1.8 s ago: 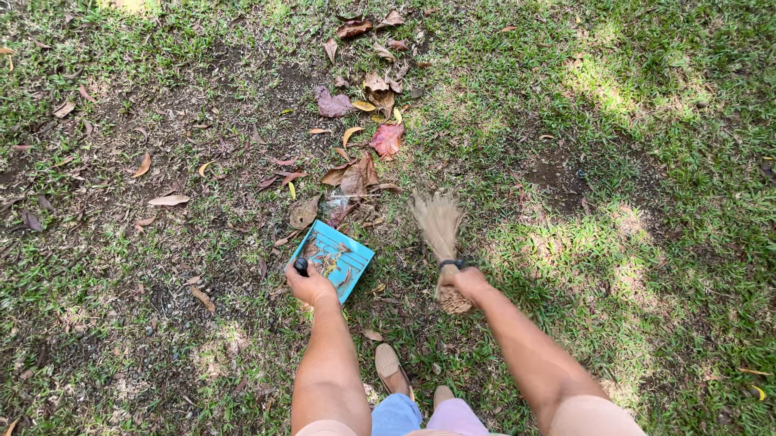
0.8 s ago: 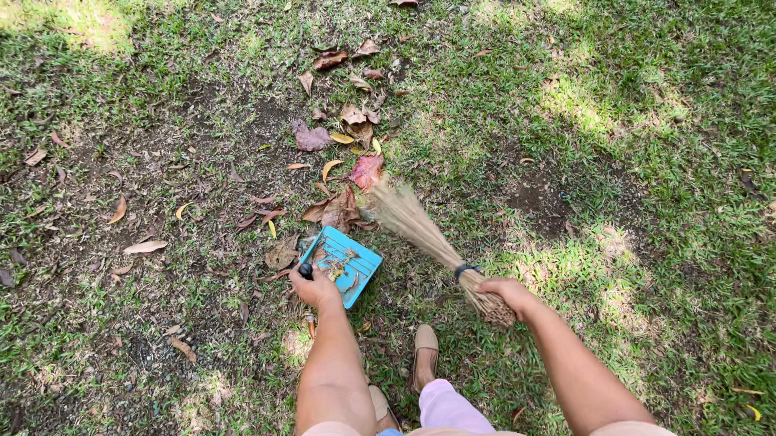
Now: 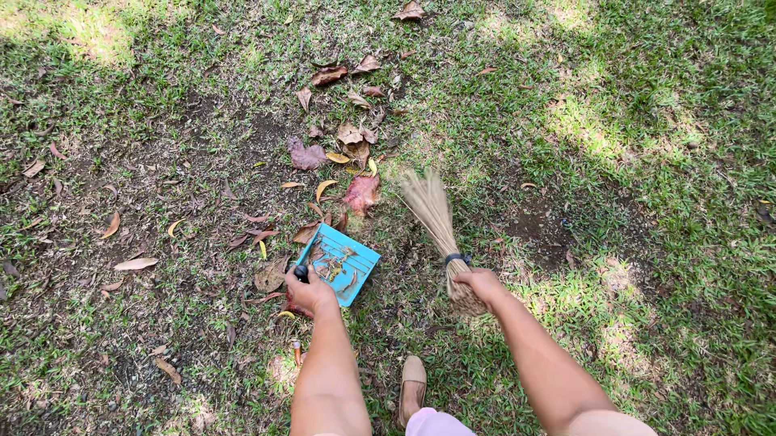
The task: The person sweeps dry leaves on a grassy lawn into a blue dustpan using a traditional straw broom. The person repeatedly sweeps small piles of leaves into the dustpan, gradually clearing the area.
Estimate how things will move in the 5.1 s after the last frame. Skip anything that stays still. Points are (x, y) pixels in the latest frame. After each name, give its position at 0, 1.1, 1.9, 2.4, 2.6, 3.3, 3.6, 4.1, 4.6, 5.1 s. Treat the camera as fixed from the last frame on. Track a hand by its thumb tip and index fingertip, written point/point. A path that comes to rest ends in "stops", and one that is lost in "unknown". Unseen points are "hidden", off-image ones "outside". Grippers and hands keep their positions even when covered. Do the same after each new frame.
blue dustpan: (338, 263) (340, 228) (341, 206) (340, 198) (342, 199) (342, 187) (339, 181) (344, 167) (340, 157) (337, 150)
straw broom: (445, 242) (392, 219) (404, 180) (392, 181) (407, 169) (401, 161) (417, 156) (416, 133) (403, 136) (389, 137)
pinkish-red leaf: (361, 194) (325, 157) (310, 110) stops
left hand: (309, 267)/(293, 268) (312, 224)/(300, 227) (312, 201)/(301, 203) (312, 195)/(300, 197) (313, 193)/(300, 194) (310, 187)/(299, 190) (312, 182)/(299, 185) (315, 162)/(303, 167) (313, 145)/(302, 150) (310, 142)/(294, 145)
right hand: (453, 277)/(452, 277) (429, 254)/(425, 254) (438, 219)/(437, 216) (419, 211)/(417, 216) (451, 198)/(446, 200) (441, 192)/(439, 195) (418, 179)/(421, 183) (433, 165)/(432, 169) (439, 164)/(437, 171) (408, 164)/(409, 169)

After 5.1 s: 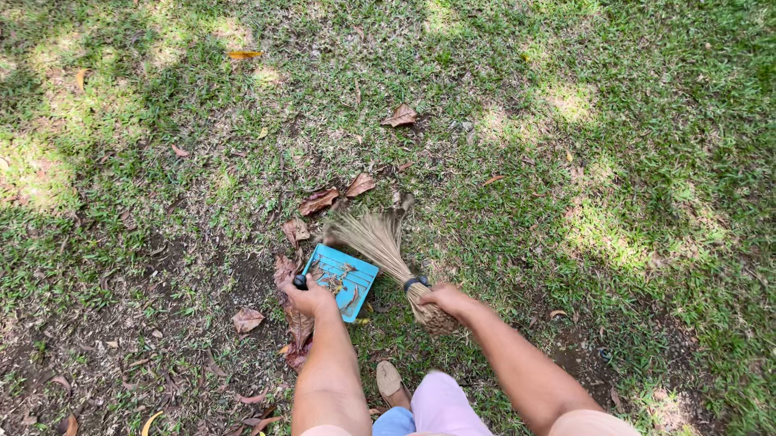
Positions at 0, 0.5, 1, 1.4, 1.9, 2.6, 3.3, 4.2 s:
blue dustpan: (339, 281) (342, 281) (331, 269) (332, 269) (333, 269) (309, 291) (312, 289) (343, 246)
straw broom: (398, 266) (456, 227) (426, 224) (435, 192) (414, 226) (400, 261) (362, 257) (442, 211)
crumpled brown leaf: (399, 116) (399, 116) (399, 116) (404, 133) (420, 128) (420, 128) (420, 128) (421, 135)
curled reddish-brown leaf: (318, 202) (318, 202) (318, 202) (318, 202) (318, 202) (333, 202) stops
left hand: (308, 277)/(290, 281) (305, 274)/(292, 280) (302, 272)/(289, 278) (301, 277)/(286, 282) (288, 281)/(274, 286) (270, 295)/(254, 299) (271, 304)/(257, 310) (311, 251)/(298, 255)
right hand: (424, 299)/(424, 299) (456, 261)/(462, 262) (467, 268)/(463, 258) (446, 228)/(452, 221) (425, 263)/(429, 253) (429, 294)/(429, 297) (407, 281)/(404, 282) (485, 263)/(482, 256)

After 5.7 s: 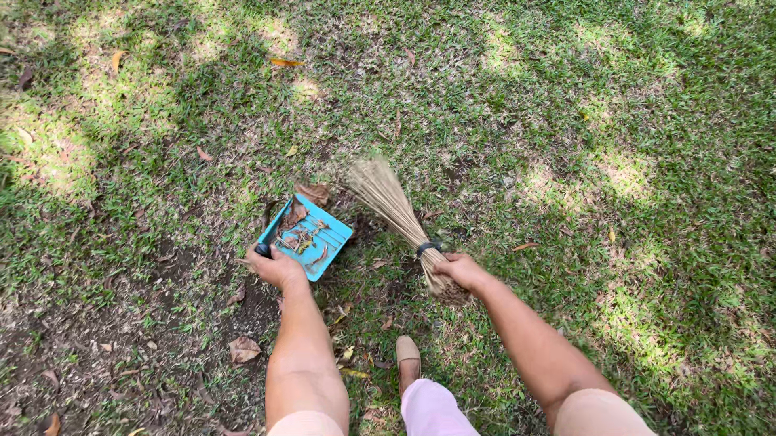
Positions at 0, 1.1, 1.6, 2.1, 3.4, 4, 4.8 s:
blue dustpan: (307, 236) (263, 307) (270, 311) (263, 323) (250, 385) (264, 406) (262, 405)
straw broom: (411, 229) (397, 263) (377, 290) (371, 299) (379, 342) (391, 390) (395, 399)
pinkish-red leaf: (324, 364) (324, 364) (324, 364) (324, 364) (316, 353) (300, 366) (315, 346)
crumpled brown leaf: (314, 193) (335, 170) stops
left hand: (273, 246)/(258, 245) (220, 310)/(205, 308) (220, 322)/(204, 321) (204, 345)/(185, 344) (200, 394)/(182, 392) (213, 410)/(195, 409) (216, 416)/(200, 417)
right hand: (434, 270)/(436, 266) (426, 310)/(422, 308) (423, 337)/(418, 332) (420, 348)/(415, 342) (432, 401)/(425, 394) outside outside

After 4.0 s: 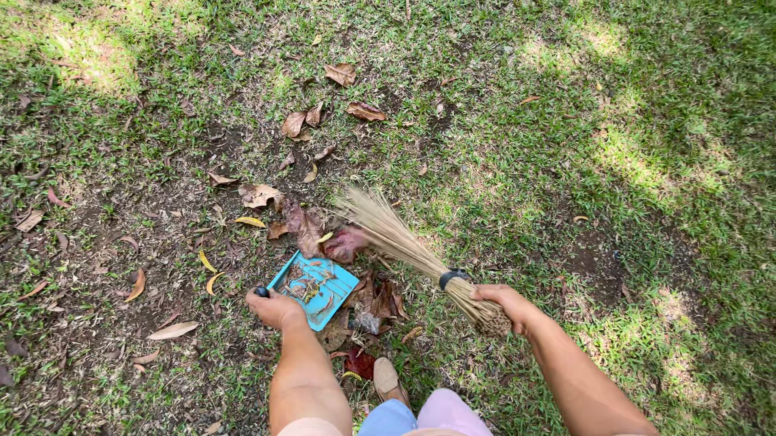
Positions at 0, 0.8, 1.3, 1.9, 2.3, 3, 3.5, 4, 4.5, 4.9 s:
blue dustpan: (313, 288) (312, 286) (309, 304) (306, 312) (296, 340) (286, 374) (293, 406) (290, 413) (295, 422) (294, 430)
straw broom: (424, 260) (427, 268) (400, 273) (438, 273) (396, 320) (389, 334) (408, 393) (419, 388) (407, 397) (384, 430)
left hand: (271, 292)/(256, 292) (275, 296)/(262, 296) (274, 311)/(258, 310) (265, 336)/(251, 339) (246, 358)/(231, 360) (230, 395)/(212, 398) (244, 412)/(228, 415) (239, 429)/(225, 433) outside outside
right hand: (475, 294)/(467, 294) (454, 304)/(448, 307) (450, 317)/(441, 314) (465, 316)/(460, 318) (430, 352)/(425, 353) (445, 372)/(435, 370) (417, 428)/(419, 429) (426, 428)/(422, 425) outside outside

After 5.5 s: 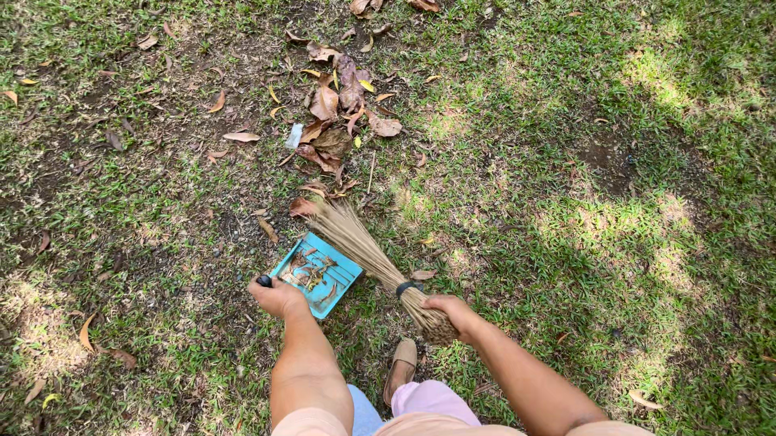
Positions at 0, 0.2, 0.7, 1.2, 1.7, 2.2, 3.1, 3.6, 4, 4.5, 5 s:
blue dustpan: (316, 272) (310, 282) (293, 303) (293, 325) (304, 348) (326, 347) (309, 347) (260, 315) (253, 313) (277, 310) (304, 288)
straw broom: (382, 268) (398, 271) (389, 309) (385, 371) (463, 368) (471, 379) (471, 328) (390, 326) (316, 338) (342, 319) (422, 287)
left hand: (274, 281)/(261, 282) (270, 289)/(257, 290) (255, 303)/(241, 304) (267, 328)/(254, 326) (278, 356)/(265, 356) (303, 365)/(289, 355) (261, 345)/(244, 347) (228, 325)/(212, 327) (221, 318)/(204, 325) (236, 310)/(221, 317) (265, 287)/(247, 292)
right hand: (423, 304)/(417, 305) (417, 312)/(412, 312) (423, 374)/(423, 361) (396, 424)/(397, 420) (451, 413)/(451, 411) outside (465, 371)/(471, 367) (408, 384)/(406, 384) (352, 399)/(355, 384) (349, 366)/(350, 358) (415, 320)/(417, 317)

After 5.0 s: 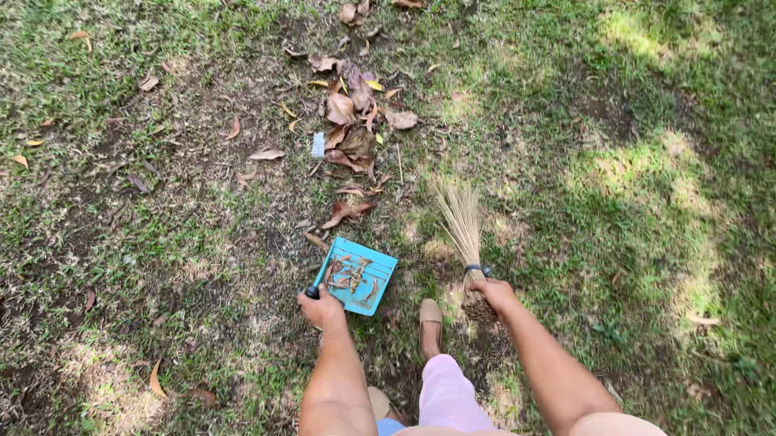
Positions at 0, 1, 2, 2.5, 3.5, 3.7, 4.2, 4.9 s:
blue dustpan: (356, 275) (369, 239) (367, 217) (370, 214) (379, 187) (381, 184) (379, 179) (391, 167)
straw broom: (469, 252) (404, 234) (483, 198) (456, 197) (447, 189) (471, 175) (430, 169) (418, 157)
left hand: (321, 280)/(305, 288) (339, 245)/(326, 255) (337, 222)/(323, 227) (336, 216)/(322, 220) (350, 195)/(337, 201) (353, 189)/(333, 194) (357, 185)/(344, 190) (363, 171)/(351, 178)
right hand: (470, 283)/(470, 282) (453, 271)/(447, 261) (482, 227)/(482, 229) (496, 243)/(492, 233) (463, 212)/(460, 215) (506, 207)/(500, 204) (475, 201)/(468, 196) (473, 186)/(465, 183)

